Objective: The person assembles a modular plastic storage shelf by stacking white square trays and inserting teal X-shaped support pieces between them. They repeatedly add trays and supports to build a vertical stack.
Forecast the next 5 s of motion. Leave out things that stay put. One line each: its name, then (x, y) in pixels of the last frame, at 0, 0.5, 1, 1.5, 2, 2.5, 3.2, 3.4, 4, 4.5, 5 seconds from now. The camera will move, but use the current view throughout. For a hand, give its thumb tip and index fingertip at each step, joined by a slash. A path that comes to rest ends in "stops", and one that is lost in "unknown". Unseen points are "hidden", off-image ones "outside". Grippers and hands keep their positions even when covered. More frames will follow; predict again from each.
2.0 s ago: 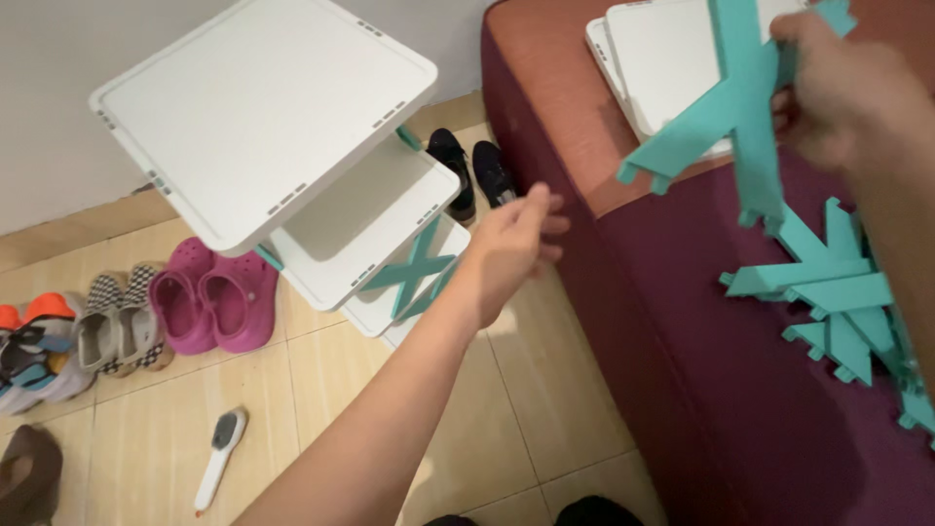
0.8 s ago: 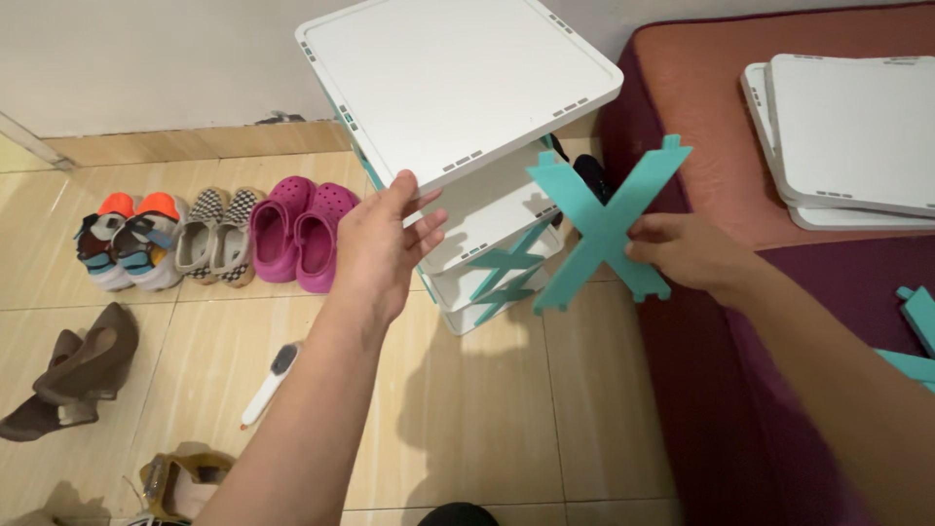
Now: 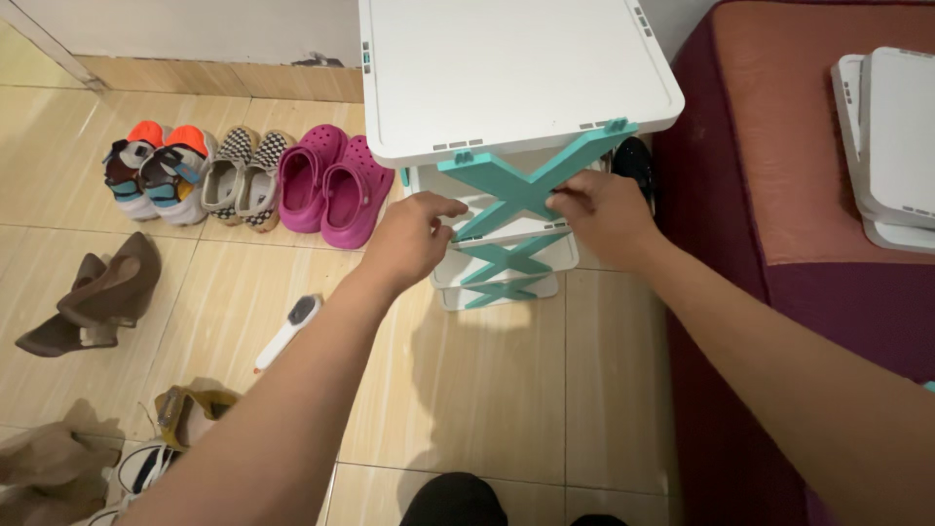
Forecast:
teal X-shaped support: (526, 190) (524, 193) (525, 191) (529, 193) (526, 200) (529, 209) (529, 207) (523, 203) (510, 212) (506, 207) (510, 213)
left hand: (444, 230)/(461, 211) (455, 230)/(468, 223) (452, 239)/(456, 238) (477, 235)/(476, 229) (479, 239)/(476, 232) (485, 240)/(483, 235) (463, 169)/(448, 153) (464, 171)/(435, 149) (474, 177)/(458, 146) (474, 177)/(461, 151) (473, 174)/(468, 161)
right hand: (555, 203)/(555, 196) (550, 205)/(549, 197) (570, 206)/(560, 194) (582, 210)/(576, 205) (557, 222)/(559, 212) (558, 227)/(560, 217) (664, 103)/(633, 118) (678, 98)/(639, 110) (533, 173)/(494, 108) (500, 159)/(459, 111) (511, 157)/(467, 115)

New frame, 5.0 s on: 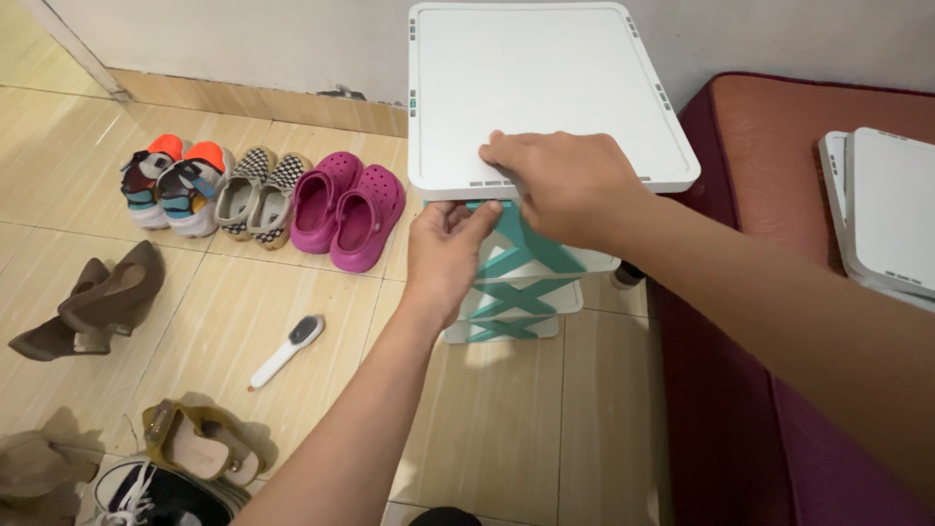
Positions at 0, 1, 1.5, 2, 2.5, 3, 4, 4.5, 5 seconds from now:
white and teal stacked shelf: (529, 164) (536, 157) (537, 158) (539, 159) (541, 157) (540, 158) (536, 161) (563, 171) (546, 167)
teal X-shaped support: (526, 244) (537, 226) (533, 226) (533, 226) (535, 225) (534, 225) (528, 231) (567, 239) (551, 230)
left hand: (495, 206)/(490, 194) (605, 191)/(597, 201) (603, 192)/(594, 198) (607, 194)/(596, 188) (609, 196)/(595, 190) (612, 195)/(592, 190) (611, 205)/(594, 197) (457, 157)/(462, 174) (444, 142)/(449, 147)
right hand: (532, 193)/(494, 154) (655, 165)/(631, 138) (656, 172)/(636, 140) (664, 176)/(638, 138) (664, 176)/(638, 135) (674, 167)/(665, 115) (661, 159)/(646, 175) (703, 154)/(689, 157) (657, 142)/(628, 156)

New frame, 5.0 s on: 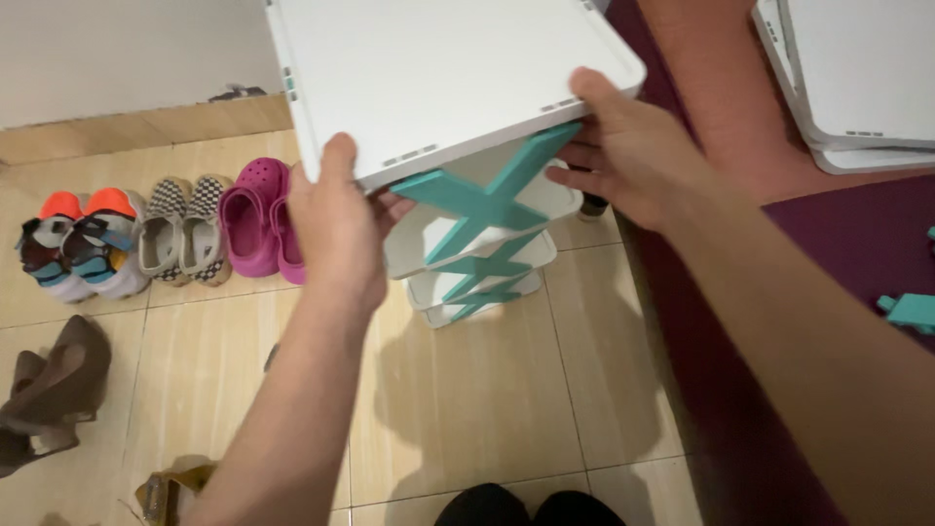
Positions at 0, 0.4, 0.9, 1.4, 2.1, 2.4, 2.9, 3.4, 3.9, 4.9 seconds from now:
white and teal stacked shelf: (467, 134) (479, 128) (609, 177) (613, 174) (625, 173) (615, 170) (619, 163) (606, 172) (611, 164) (616, 160)
teal X-shaped support: (489, 205) (487, 207) (581, 258) (587, 256) (597, 253) (584, 245) (584, 239) (572, 244) (565, 228) (568, 229)
left hand: (341, 135)/(352, 138) (348, 119)/(370, 129) (522, 120)/(535, 123) (507, 125)/(516, 135) (531, 130)/(542, 145) (540, 127)/(544, 117) (545, 116)/(539, 120) (529, 117)/(539, 135) (681, 210)/(643, 205) (677, 190)/(666, 233)
right hand: (579, 79)/(553, 102) (580, 101)/(570, 136) (756, 213)/(717, 223) (747, 204)/(701, 211) (757, 199)/(729, 205) (751, 213)/(719, 208) (730, 207)/(696, 218) (745, 209)/(706, 206) (740, 210)/(697, 213) (726, 210)/(693, 218)

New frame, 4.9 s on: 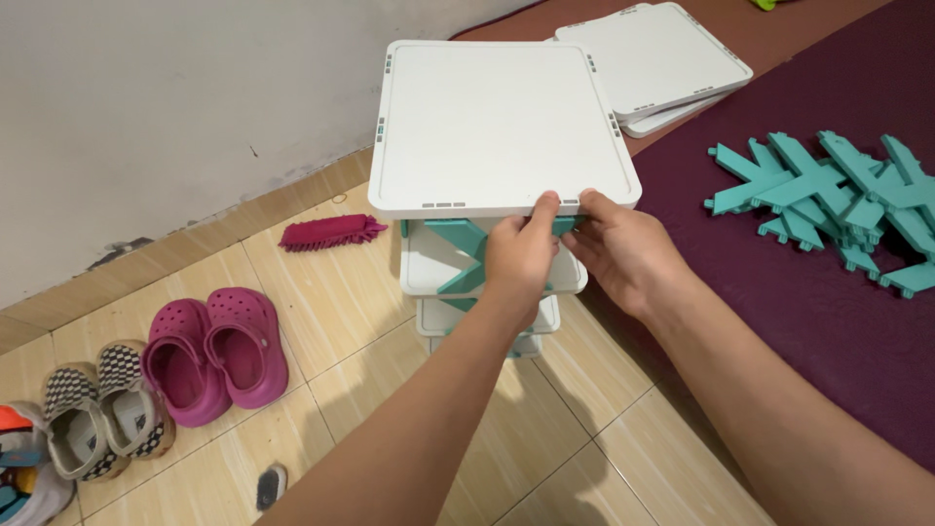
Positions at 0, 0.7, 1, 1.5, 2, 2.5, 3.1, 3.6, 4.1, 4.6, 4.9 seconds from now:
white and teal stacked shelf: (497, 190) (487, 188) (493, 186) (490, 188) (496, 180) (484, 195) (494, 195) (486, 195) (501, 187) (494, 187) (457, 189)
teal X-shaped support: (486, 254) (477, 252) (481, 246) (475, 251) (498, 246) (478, 249) (490, 257) (492, 261) (503, 259) (501, 249) (430, 256)
left hand: (548, 194)/(556, 227) (545, 202)/(548, 214) (540, 200)/(547, 215) (542, 203)/(550, 222) (406, 243)/(411, 247) (416, 192)/(437, 220) (428, 206)/(450, 236) (395, 192)/(409, 204) (426, 195)/(436, 206) (481, 238)/(445, 246) (452, 186)/(419, 196)
right hand: (586, 193)/(568, 208) (577, 201)/(569, 212) (578, 202)/(553, 217) (571, 203)/(548, 225) (559, 215)/(548, 229) (481, 194)/(467, 220) (474, 204)/(442, 242) (567, 216)/(549, 237) (594, 186)/(555, 218) (645, 150)/(613, 173) (567, 206)/(540, 217)

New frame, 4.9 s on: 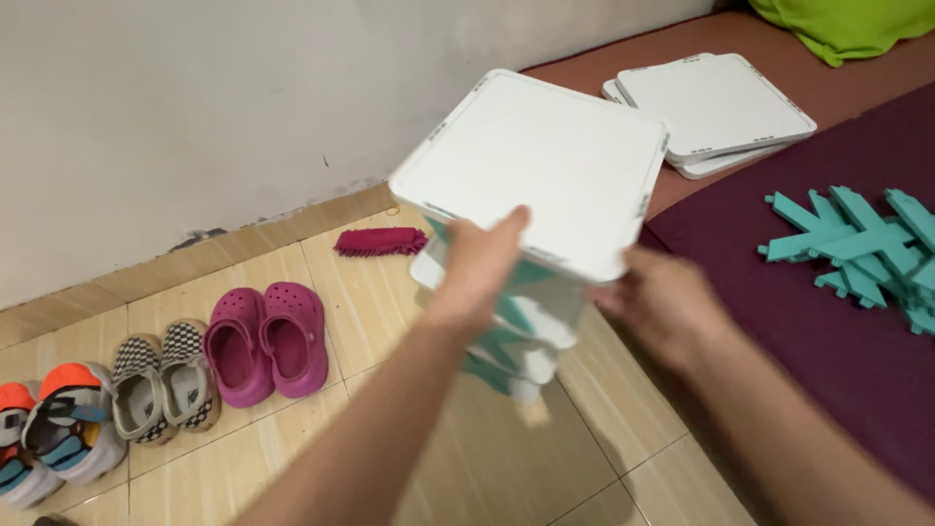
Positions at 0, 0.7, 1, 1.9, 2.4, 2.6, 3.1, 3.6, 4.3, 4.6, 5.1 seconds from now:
white and teal stacked shelf: (523, 219) (514, 232) (507, 218) (518, 217) (492, 223) (492, 223) (508, 222) (524, 232) (524, 229) (525, 234) (563, 231)
teal X-shaped support: (489, 278) (566, 281) (562, 274) (530, 278) (431, 305) (431, 306) (422, 295) (428, 298) (427, 293) (429, 300) (467, 281)
left hand: (520, 216)/(485, 221) (489, 185)/(427, 163) (498, 196)/(436, 163) (473, 215)/(463, 169) (432, 219)/(376, 204) (417, 214)/(380, 194) (409, 199)/(390, 173) (429, 155)/(453, 166) (415, 175)/(425, 187) (416, 200)/(419, 202) (465, 199)/(478, 214)
right hand: (628, 247)/(599, 255) (595, 162)/(620, 144) (575, 175)/(609, 142) (631, 189)/(624, 211) (544, 237)/(535, 265) (629, 172)/(627, 182) (623, 195)/(621, 207) (629, 159)/(637, 181) (631, 182)/(631, 186) (643, 199)/(638, 189) (687, 216)/(686, 194)

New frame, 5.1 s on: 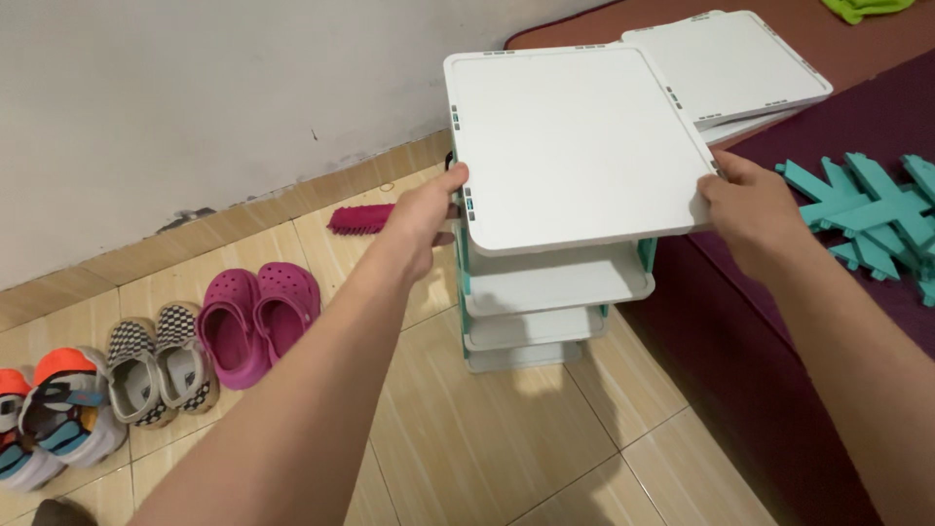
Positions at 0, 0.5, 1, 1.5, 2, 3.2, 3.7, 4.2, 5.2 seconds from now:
white and teal stacked shelf: (567, 202) (580, 199) (580, 199) (580, 199) (580, 199) (580, 199) (580, 199) (582, 218) (622, 222)
teal X-shaped support: (463, 260) (471, 266) (471, 266) (471, 266) (471, 266) (471, 266) (471, 266) (471, 228) (541, 251)
teal X-shaped support: hidden hidden outside outside outside (847, 41) (551, 70) (584, 60) (711, 114)
left hand: (460, 170)/(474, 185) (505, 131)/(490, 155) (856, 294)/(904, 254) (836, 369)/(853, 338) (742, 349)/(753, 331) (709, 85)/(702, 95) (463, 120)/(497, 98) (492, 245)/(495, 269) (521, 121)/(521, 143)
right hand: (703, 181)/(701, 157) (801, 209)/(790, 214) outside outside outside (745, 106)/(730, 106) (672, 69)/(640, 73) (594, 58)/(590, 76) (680, 117)/(667, 133)

